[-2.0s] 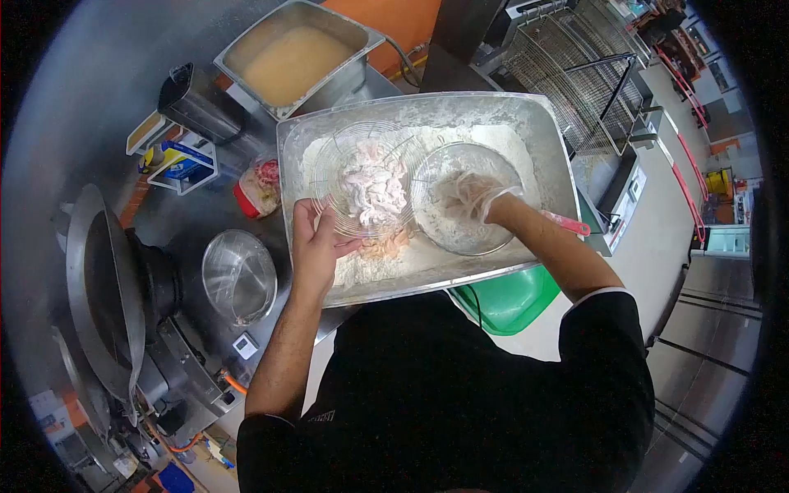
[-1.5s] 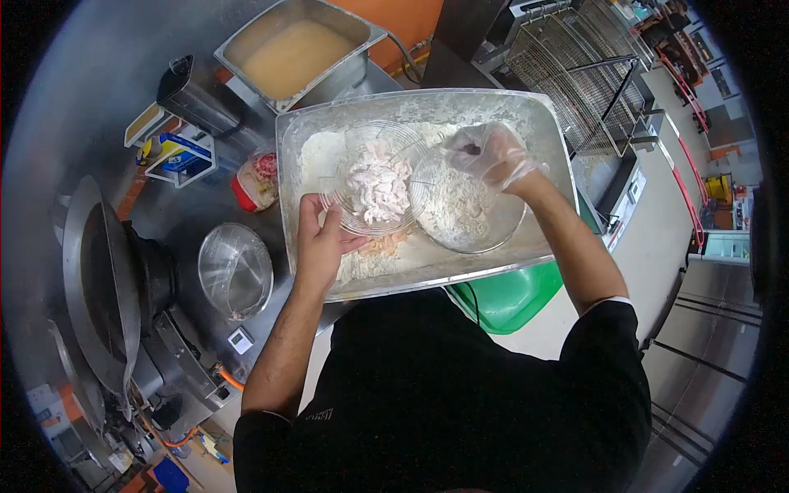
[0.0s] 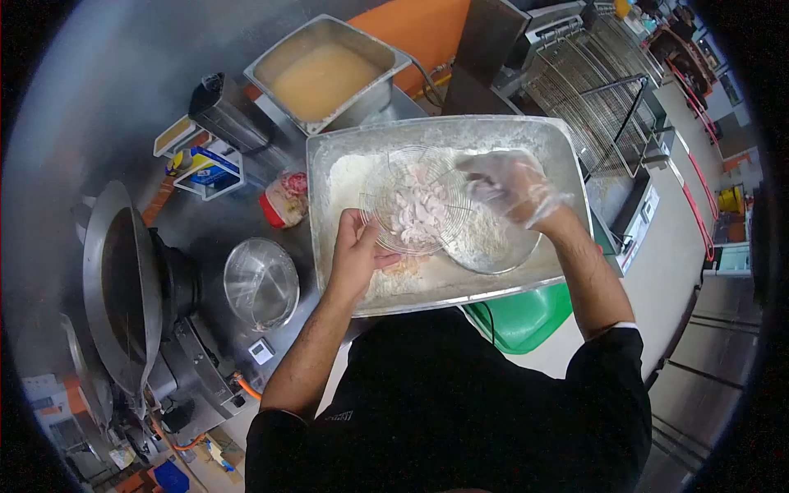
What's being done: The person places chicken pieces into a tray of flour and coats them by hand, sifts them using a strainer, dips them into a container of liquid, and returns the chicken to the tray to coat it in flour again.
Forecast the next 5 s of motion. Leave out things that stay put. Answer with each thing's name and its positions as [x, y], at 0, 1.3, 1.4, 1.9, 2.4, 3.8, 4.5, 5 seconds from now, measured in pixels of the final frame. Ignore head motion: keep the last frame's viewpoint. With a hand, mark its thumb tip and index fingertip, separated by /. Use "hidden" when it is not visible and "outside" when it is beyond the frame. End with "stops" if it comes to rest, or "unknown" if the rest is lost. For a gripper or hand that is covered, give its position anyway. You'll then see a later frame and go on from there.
round wire basket: [417, 201] [337, 92] [338, 90] [344, 87] [341, 85] [341, 76] stops
mesh strainer with red handle: [488, 222] [503, 233] [486, 244] [502, 245] [497, 251] [563, 400] [509, 413] [517, 406]
batch of floured chicken pieces: [419, 212] [343, 90] [344, 90] [349, 86] [347, 86] [344, 77] stops
left hand: [375, 219]/[374, 219] [317, 92]/[306, 90] [317, 90]/[306, 88] [328, 94]/[311, 88] [325, 96]/[302, 86] [328, 77]/[325, 64] [394, 146]/[400, 130] [328, 163]/[329, 141]
right hand: [477, 184]/[471, 168] [556, 259]/[568, 221] [551, 263]/[562, 229] [556, 282]/[568, 251] [548, 289]/[562, 256] [570, 439]/[587, 431] [505, 437]/[510, 432] [519, 438]/[527, 431]

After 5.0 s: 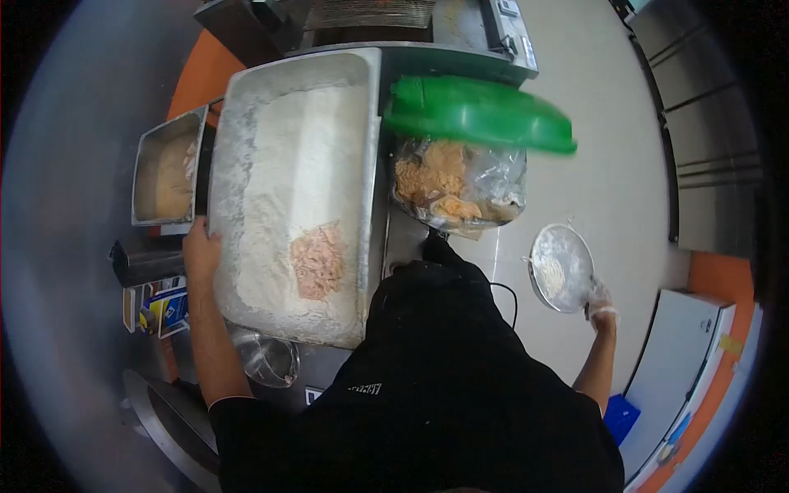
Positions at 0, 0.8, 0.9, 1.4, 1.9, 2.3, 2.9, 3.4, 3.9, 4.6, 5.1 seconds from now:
round wire basket: [187, 160] [187, 160] [187, 160] [187, 160] [187, 160] [187, 160] [187, 160] [188, 161] [208, 154] [199, 162] [166, 163]
mesh strainer with red handle: [562, 267] [472, 160] [468, 159] [470, 163] [545, 200] [637, 230] [316, 139] [302, 144] stops
batch of floured chicken pieces: [190, 160] [190, 160] [190, 160] [190, 160] [190, 160] [190, 160] [190, 160] [194, 160] [213, 149] [207, 163] [174, 161]
left hand: [218, 234]/[206, 219] [214, 237]/[202, 221] [213, 238]/[201, 221] [214, 235]/[202, 218] [213, 233]/[203, 217] [213, 229]/[202, 214] [206, 243]/[210, 238] [176, 199]/[173, 190] [193, 164]/[192, 165] [175, 187]/[170, 188] [148, 197]/[140, 201]
right hand: [587, 294]/[591, 280] [511, 211]/[498, 178] [508, 211]/[493, 183] [509, 217]/[499, 190] [545, 249]/[550, 250] [614, 270]/[607, 280] [351, 125]/[327, 83] [304, 149]/[289, 128] [325, 166]/[298, 133] [360, 160]/[327, 128] [342, 179]/[311, 148]

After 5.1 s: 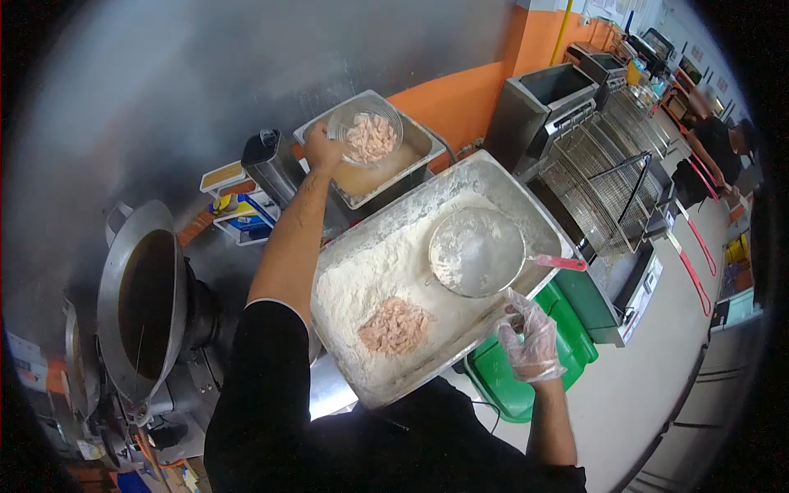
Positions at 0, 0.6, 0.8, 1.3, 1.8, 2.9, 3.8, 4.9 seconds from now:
round wire basket: [365, 131] [353, 135] [349, 131] [339, 131] [351, 133] [353, 153] [364, 156] hidden
batch of floured chicken pieces: [370, 137] [356, 142] [354, 140] [346, 143] [356, 142] [363, 160] [370, 158] hidden
left hand: [340, 142]/[330, 135] [324, 147]/[315, 137] [322, 148]/[313, 136] [311, 154]/[303, 147] [321, 150]/[309, 145] [309, 174]/[305, 164] [335, 170]/[331, 168] [336, 474]/[335, 472]
right hand: [506, 327]/[513, 294] [506, 337]/[514, 304] [508, 339]/[516, 307] [509, 347]/[517, 315] [505, 346]/[514, 314] [508, 342]/[516, 310] [474, 332]/[475, 300] [374, 335]/[350, 308]

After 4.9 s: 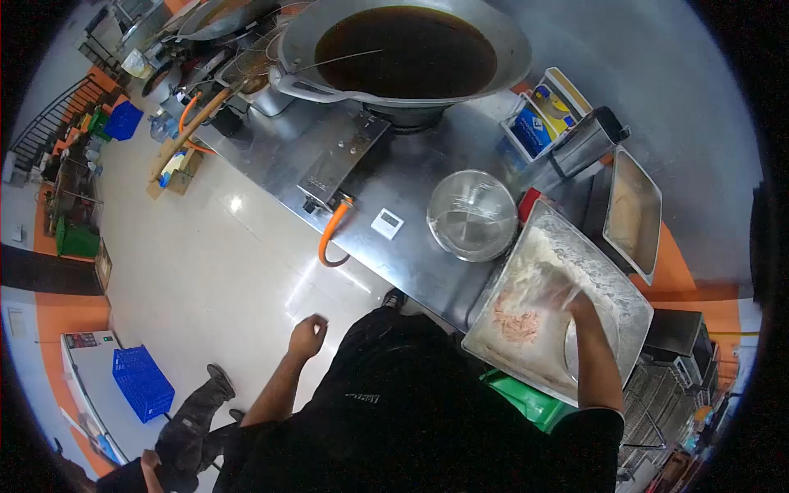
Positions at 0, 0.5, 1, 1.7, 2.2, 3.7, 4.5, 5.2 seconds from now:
pile of raw chicken pieces: [518, 320] [522, 315] [527, 315] [528, 338] [518, 309] [529, 305] [545, 317] [515, 303]
left hand: [326, 325]/[325, 323] [312, 373]/[311, 372] [316, 371]/[315, 370] [312, 369]/[310, 367] [308, 371]/[311, 371] [306, 371]/[307, 368] [304, 363]/[305, 361] [303, 370]/[302, 362]
right hand: [527, 308]/[533, 272] [522, 306]/[529, 271] [519, 296]/[519, 266] [492, 292]/[494, 260] [460, 284]/[460, 253] [543, 306]/[548, 287] [578, 305]/[587, 282] [513, 271]/[527, 246]

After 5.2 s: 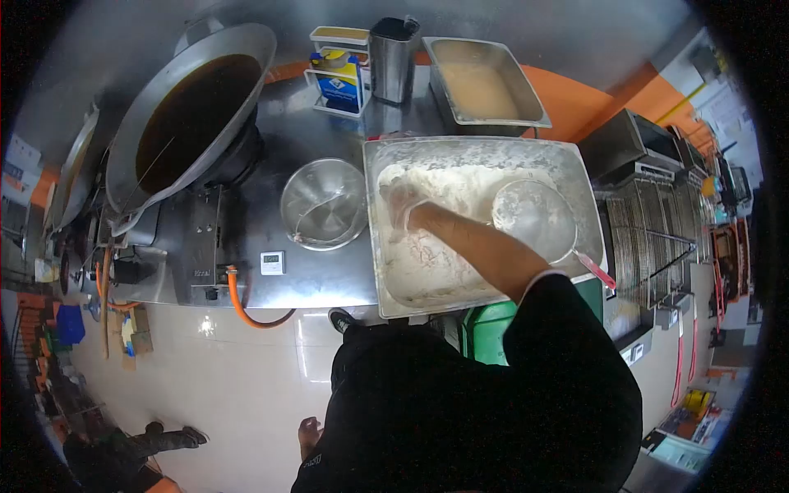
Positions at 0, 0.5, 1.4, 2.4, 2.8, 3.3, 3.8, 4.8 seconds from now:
pile of raw chicken pieces: [422, 244] [434, 242] [413, 215] [415, 209] [431, 212] [415, 215] [413, 215] [425, 218]
right hand: [396, 220]/[393, 190] [432, 237]/[411, 212] [437, 193]/[433, 175] [410, 209]/[395, 186] [447, 194]/[443, 181] [428, 183]/[425, 163] [412, 225]/[395, 193] [433, 188]/[439, 171]

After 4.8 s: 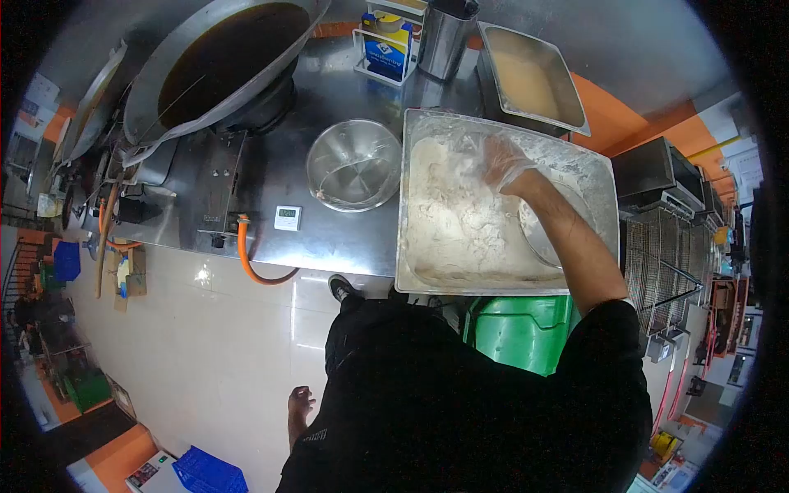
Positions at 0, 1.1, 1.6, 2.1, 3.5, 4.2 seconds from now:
pile of raw chicken pieces: [459, 197] [447, 183] [447, 183] [447, 187] [451, 194] [446, 190]
right hand: [473, 169]/[481, 153] [461, 187]/[466, 176] [484, 173]/[492, 163] [492, 162]/[487, 151] [469, 244]/[475, 214] [439, 200]/[433, 167]

